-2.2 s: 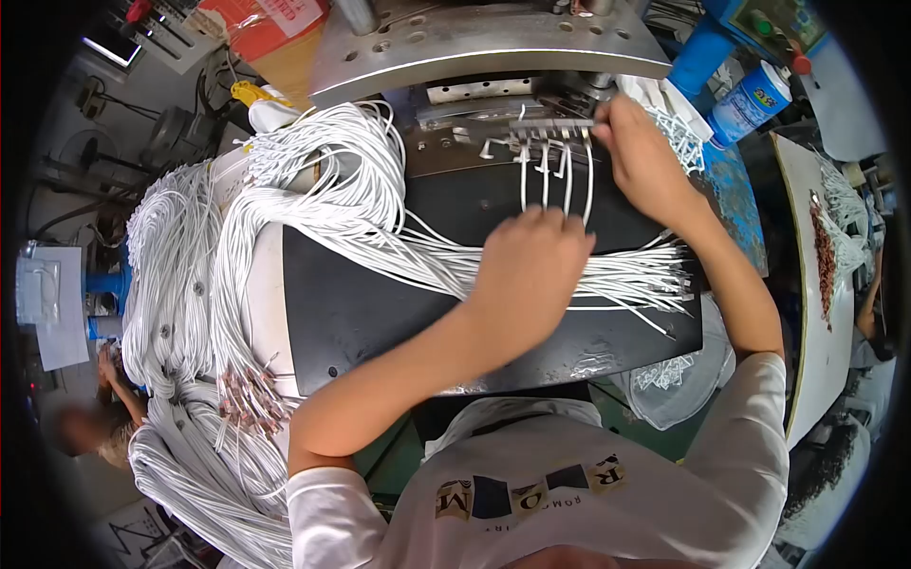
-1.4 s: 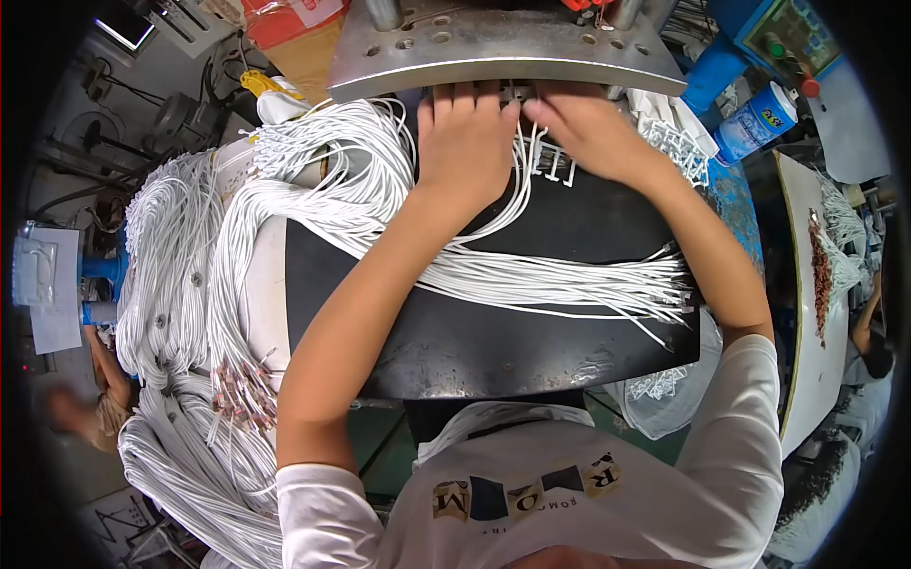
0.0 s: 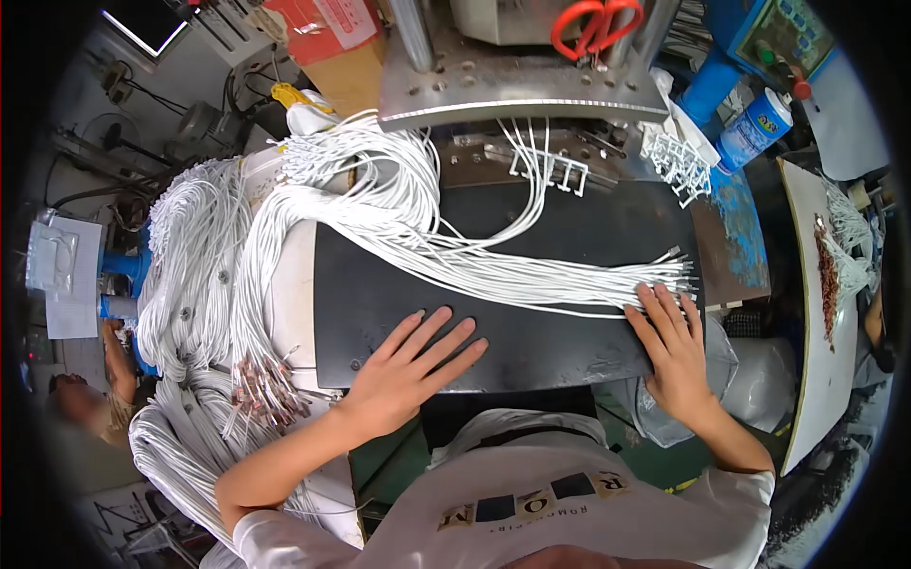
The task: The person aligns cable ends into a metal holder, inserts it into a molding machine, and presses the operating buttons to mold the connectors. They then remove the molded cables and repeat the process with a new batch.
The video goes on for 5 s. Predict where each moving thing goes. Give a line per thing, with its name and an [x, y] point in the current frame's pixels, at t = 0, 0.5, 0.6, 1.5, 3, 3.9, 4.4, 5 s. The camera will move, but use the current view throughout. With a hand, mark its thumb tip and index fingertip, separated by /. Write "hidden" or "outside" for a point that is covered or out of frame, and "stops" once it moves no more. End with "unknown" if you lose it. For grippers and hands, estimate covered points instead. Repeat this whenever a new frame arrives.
metal cable holder bar: [549, 165] [549, 165] [549, 165] [549, 165] [585, 183] [596, 167] [586, 172] [591, 180]
white plastic molding runner: [549, 171] [549, 171] [549, 171] [687, 166] hidden hidden hidden hidden
bunch of four white cables: hidden hidden hidden [547, 253] [559, 299] [569, 289] [576, 283] [582, 278]
left hand: [421, 382]/[482, 345] [479, 378]/[521, 318] [525, 339]/[559, 279] [542, 259]/[538, 249] [603, 224]/[614, 231] [614, 220]/[611, 230] [613, 216]/[609, 226] [601, 201]/[602, 211]
right hand: [661, 360]/[633, 310] [641, 330]/[638, 265] [619, 227]/[619, 186] [682, 164]/[691, 164] [634, 196]/[593, 191] [629, 192]/[611, 182] [625, 187]/[606, 183] [612, 208]/[607, 181]

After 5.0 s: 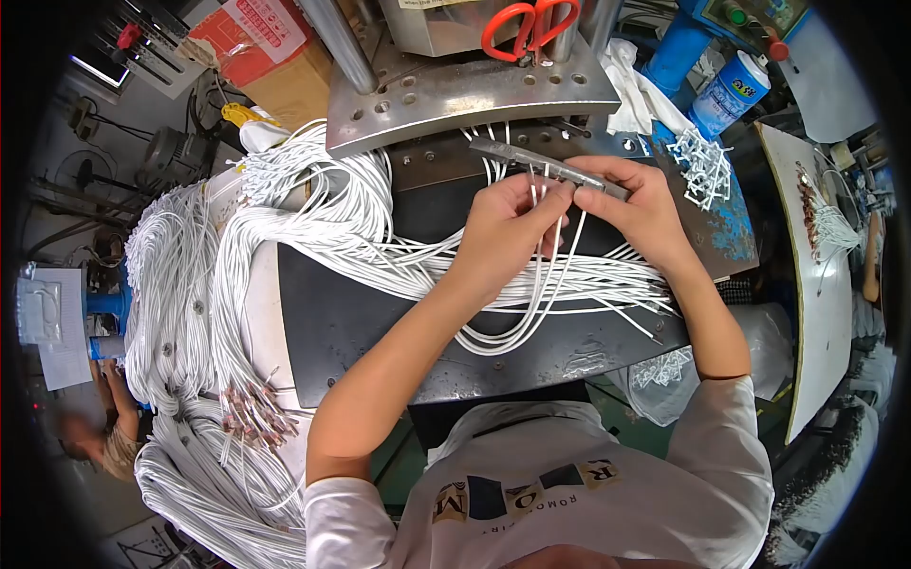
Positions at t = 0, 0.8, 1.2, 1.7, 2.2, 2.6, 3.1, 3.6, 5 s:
metal cable holder bar: hidden hidden hidden hidden hidden hidden [495, 124] [575, 184] [575, 184]
metal cable holder bar: [549, 166] [572, 157] [568, 166] [579, 191] [568, 195] [568, 195] [568, 195] [563, 192] hidden
white plastic molding runner: hidden hidden hidden hidden hidden hidden [507, 136] [509, 163] [509, 163]
bunch of four white cables: [494, 169] [494, 169] [494, 169] [494, 169] [473, 187] [464, 193] [351, 202] hidden hidden
bunch of four white cables: [549, 273] [560, 262] [561, 263] [585, 260] [578, 258] [578, 258] [578, 258] [575, 230] [489, 209]
left hand: [563, 189]/[565, 199] [549, 179]/[560, 188] [554, 181]/[562, 200] [533, 176]/[516, 151] [489, 138]/[495, 148] [488, 153]/[497, 169] [326, 196]/[285, 192] [599, 271]/[593, 243] [472, 113]/[453, 79]
right hand: [576, 195]/[569, 166] [599, 178]/[590, 161] [593, 191]/[588, 167] [608, 209]/[602, 188] [523, 75]/[517, 51] [512, 68]/[507, 43] [543, 121]/[551, 111] [618, 200]/[626, 188] [480, 116]/[476, 84]

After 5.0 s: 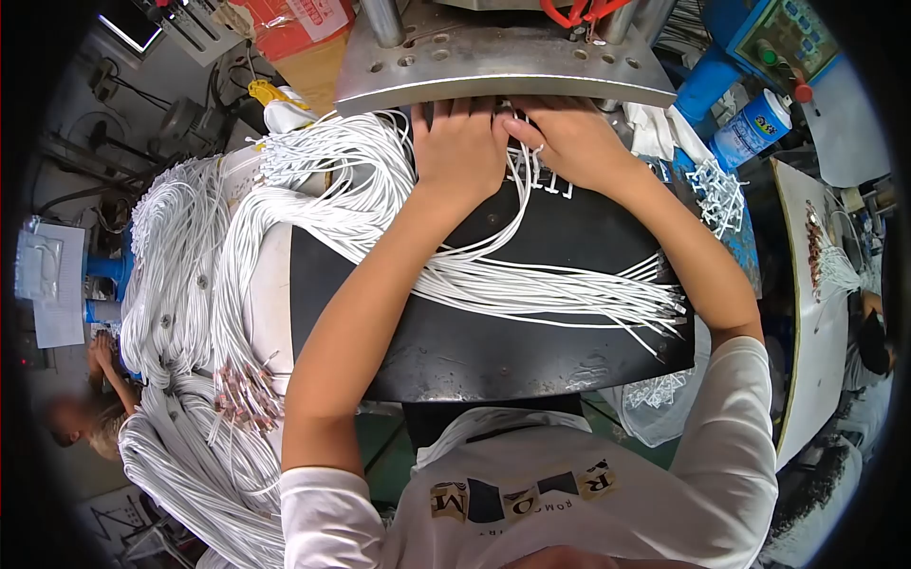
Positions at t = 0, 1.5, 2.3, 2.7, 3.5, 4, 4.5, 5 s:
metal cable holder bar: [611, 203] [611, 203] [611, 203] [611, 203] [611, 203] [593, 196] [608, 188] [592, 175]
white plastic molding runner: [542, 179] [542, 179] [576, 204] [681, 181] hidden hidden hidden hidden
bunch of four white cables: [512, 216] [530, 208] stops
bunch of four white cables: hidden hidden hidden [558, 259] [564, 339] [544, 310] [540, 314] [547, 304]
left hand: [505, 120]/[489, 84] [397, 397]/[456, 350] [539, 287]/[523, 268] [547, 260]/[538, 253] [636, 300]/[648, 309] [603, 247]/[590, 257] [608, 251]/[596, 258] [604, 232]/[597, 233]
right hand: [514, 124]/[512, 92] [631, 376]/[615, 321] [578, 209]/[582, 191] [669, 161]/[684, 148] [628, 194]/[607, 193] [610, 206]/[619, 192] [624, 223]/[619, 214] [623, 192]/[596, 185]

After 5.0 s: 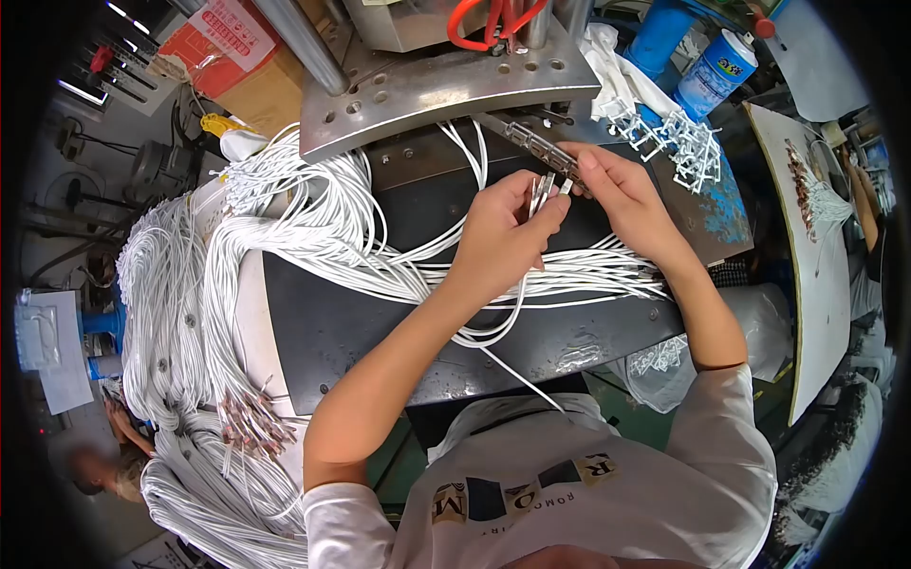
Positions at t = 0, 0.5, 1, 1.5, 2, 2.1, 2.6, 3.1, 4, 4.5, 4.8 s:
metal cable holder bar: [538, 147] [541, 153] [551, 148] [542, 167] [552, 156] [552, 156] [574, 176] [561, 190] [561, 190] [551, 187] [538, 173]
metal cable holder bar: hidden hidden hidden hidden hidden hidden hidden hidden [475, 103] [488, 137] [488, 137]
white plastic molding runner: hidden hidden hidden hidden hidden hidden hidden hidden [496, 113] [501, 149] [501, 149]
bunch of four white cables: [477, 178] [477, 178] [477, 178] [477, 178] [477, 178] [477, 178] [477, 178] [456, 187] [311, 214] hidden hidden
bunch of four white cables: [520, 289] [529, 280] [541, 268] [541, 271] [546, 264] [546, 264] [566, 252] [561, 254] [561, 254] [561, 254] [555, 209]
left hand: [567, 204]/[561, 207] [555, 190]/[551, 203] [550, 191]/[553, 195] [548, 189]/[541, 195] [537, 175]/[543, 179] [537, 177]/[541, 181] [519, 169]/[511, 162] [474, 134]/[482, 146] [246, 196]/[254, 189] [432, 208]/[425, 194] [582, 253]/[572, 232]
right hand: [582, 159]/[554, 156] [568, 175]/[557, 156] [575, 175]/[567, 153] [570, 190]/[565, 166] [580, 174]/[573, 157] [579, 174]/[572, 156] [599, 197]/[596, 172] [504, 65]/[499, 46] [517, 86]/[514, 66] [597, 182]/[606, 170] [593, 176]/[601, 166]

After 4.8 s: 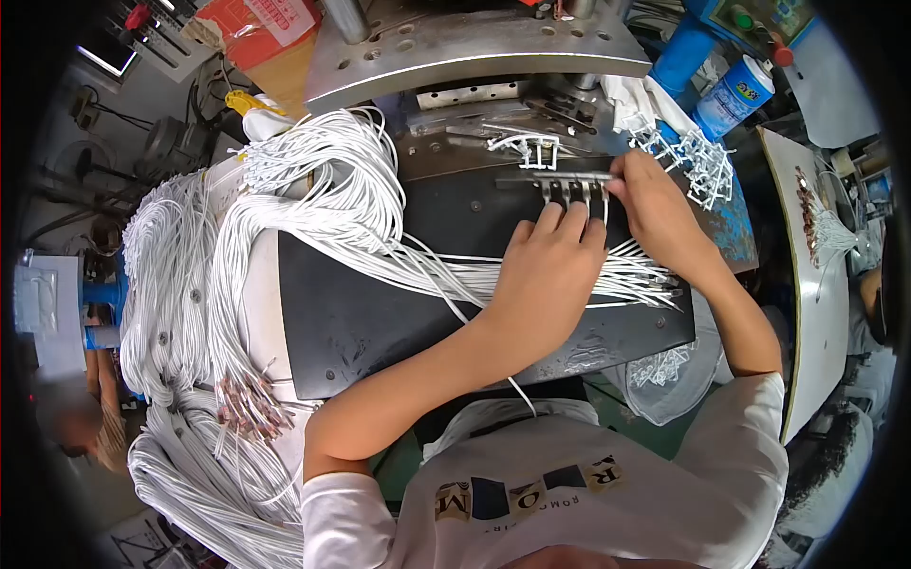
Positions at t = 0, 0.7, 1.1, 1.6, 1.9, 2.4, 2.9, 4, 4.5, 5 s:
metal cable holder bar: [512, 141] [512, 141] [512, 141] [512, 141] [512, 141] [512, 141] [512, 141] [512, 141] [512, 141] [555, 153]
white plastic molding runner: [528, 149] [528, 149] [528, 149] [528, 149] [528, 149] [528, 149] [528, 149] [695, 147] hidden hidden
bunch of four white cables: [575, 213] [497, 201] [493, 199] [510, 183] stops
bunch of four white cables: hidden hidden hidden hidden hidden hidden hidden [550, 248] [528, 297] [529, 294]
left hand: [600, 256]/[592, 236] [513, 117]/[496, 126] [486, 112]/[462, 75] [504, 239]/[503, 175] [404, 385]/[454, 349] [401, 388]/[462, 353] [446, 352]/[492, 301] [554, 268]/[544, 254] [585, 246]/[603, 244] [581, 215]/[586, 225]
right hand: [613, 185]/[622, 176] [523, 61]/[520, 43] [493, 126]/[487, 93] [559, 177]/[547, 137] [632, 355]/[613, 302] [646, 347]/[613, 299] [607, 263]/[614, 208] [680, 128]/[691, 113] [637, 143]/[595, 145] [595, 172]/[604, 151]

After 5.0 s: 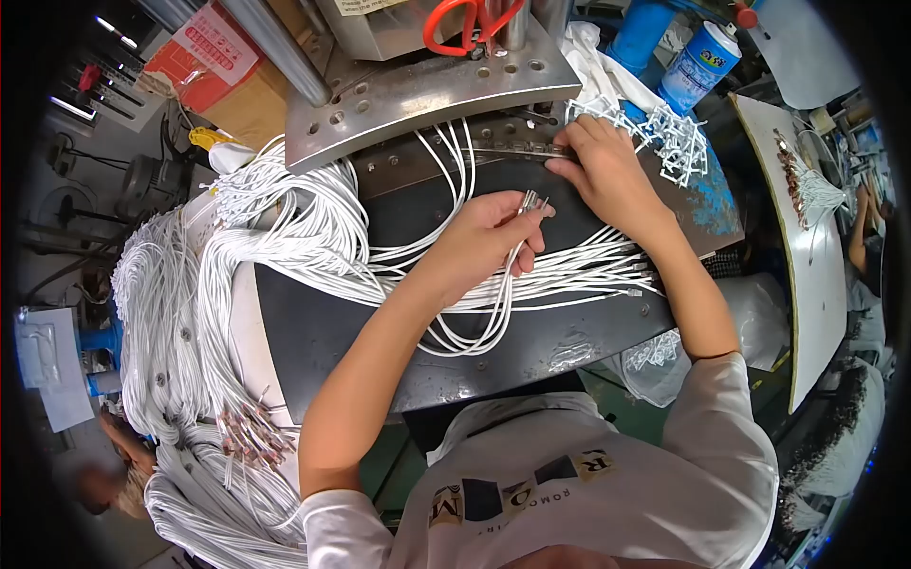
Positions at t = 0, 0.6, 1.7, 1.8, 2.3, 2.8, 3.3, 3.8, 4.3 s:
metal cable holder bar: [515, 149] [524, 165] [517, 160] [517, 161] [523, 156] [534, 146] [532, 153] [540, 166] [543, 174]
bunch of four white cables: [460, 192] [460, 192] [460, 192] [460, 192] [460, 192] [460, 192] [460, 192] [460, 192] [441, 192]
bunch of four white cables: [501, 299] [506, 296] [517, 279] [517, 279] [524, 267] [531, 259] [531, 261] [540, 261] [550, 243]
left hand: [544, 211]/[552, 221] [547, 216]/[543, 216] [536, 192]/[524, 199] [537, 195]/[525, 202] [521, 182]/[522, 191] [504, 174]/[506, 178] [509, 171]/[512, 180] [521, 183]/[513, 184] [463, 134]/[466, 141]
right hand: [557, 164]/[565, 141] [551, 190]/[540, 175] [538, 191]/[531, 162] [538, 197]/[528, 163] [549, 177]/[540, 159] [563, 166]/[557, 148] [559, 172]/[550, 153] [568, 186]/[563, 163] [494, 73]/[493, 60]

